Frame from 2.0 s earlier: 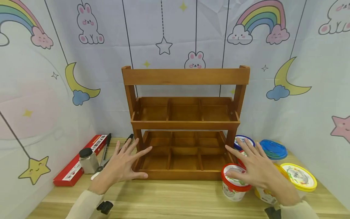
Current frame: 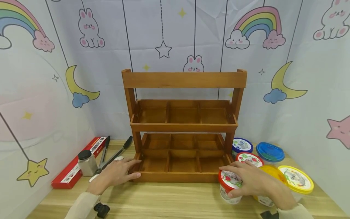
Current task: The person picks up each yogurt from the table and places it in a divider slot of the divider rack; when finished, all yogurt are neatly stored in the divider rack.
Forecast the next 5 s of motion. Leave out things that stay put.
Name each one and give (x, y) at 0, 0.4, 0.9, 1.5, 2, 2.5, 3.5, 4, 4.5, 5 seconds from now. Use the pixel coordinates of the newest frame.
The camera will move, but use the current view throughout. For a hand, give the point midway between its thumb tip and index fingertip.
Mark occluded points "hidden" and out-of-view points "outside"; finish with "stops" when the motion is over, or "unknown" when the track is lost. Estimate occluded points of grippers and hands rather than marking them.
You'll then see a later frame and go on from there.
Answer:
red-lidded strawberry yogurt cup: (232, 186) (232, 185) (226, 184) (216, 175) (198, 166) (185, 163) (166, 154) (158, 155) (156, 159) (153, 158)
right hand: (219, 180) (218, 180) (214, 177) (204, 168) (188, 160) (176, 157) (158, 154) (150, 155) (148, 159) (146, 161)

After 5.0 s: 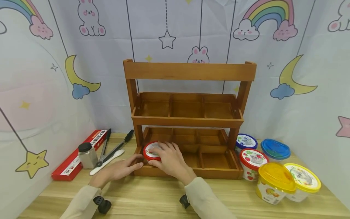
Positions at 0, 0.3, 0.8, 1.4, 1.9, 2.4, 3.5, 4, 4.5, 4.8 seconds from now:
right hand: (147, 155) (150, 154) (153, 155) (162, 154) (177, 152) (197, 150) (240, 151) (255, 161) (262, 170) (263, 171)

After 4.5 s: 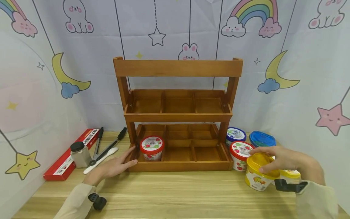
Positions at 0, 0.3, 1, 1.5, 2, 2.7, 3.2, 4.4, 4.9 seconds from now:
yogurt cup with amber domed lid: (261, 172) (261, 172) (261, 172) (261, 173) (259, 172) (255, 171) (245, 165) (214, 154) (204, 151)
right hand: (249, 160) (250, 161) (250, 160) (250, 159) (248, 159) (244, 159) (234, 156) (207, 145) (198, 143)

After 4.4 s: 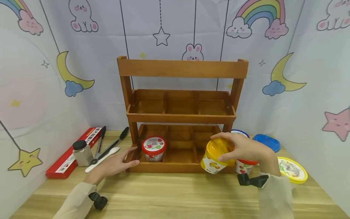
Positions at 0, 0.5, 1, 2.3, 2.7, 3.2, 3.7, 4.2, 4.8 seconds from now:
yogurt cup with amber domed lid: (217, 156) (207, 153) (195, 151) (185, 150) (182, 149) (184, 149) stops
right hand: (210, 147) (201, 145) (190, 144) (179, 146) (176, 145) (179, 147) (181, 148) (182, 148) (189, 149)

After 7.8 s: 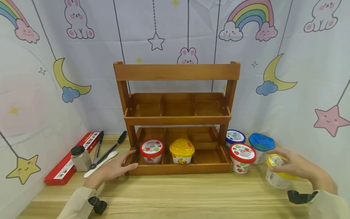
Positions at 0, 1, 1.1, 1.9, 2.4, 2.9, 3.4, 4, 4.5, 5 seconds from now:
white yogurt cup with yellow-rimmed lid: (282, 172) (275, 172) (274, 172) (271, 168) (264, 166) (249, 157) (238, 149) (224, 145) (216, 147) (215, 149)
right hand: (262, 159) (255, 161) (254, 161) (253, 158) (248, 154) (236, 147) (226, 140) (214, 141) (207, 144) (205, 147)

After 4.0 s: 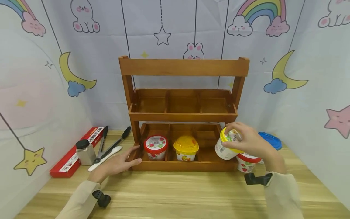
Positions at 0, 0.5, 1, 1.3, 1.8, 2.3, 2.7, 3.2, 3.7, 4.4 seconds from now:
white yogurt cup with yellow-rimmed lid: (230, 144) (221, 145) (220, 148) stops
right hand: (220, 139) (212, 142) (210, 145) (208, 147) (204, 149) (204, 148) (205, 148) (208, 146) (216, 144) (226, 143)

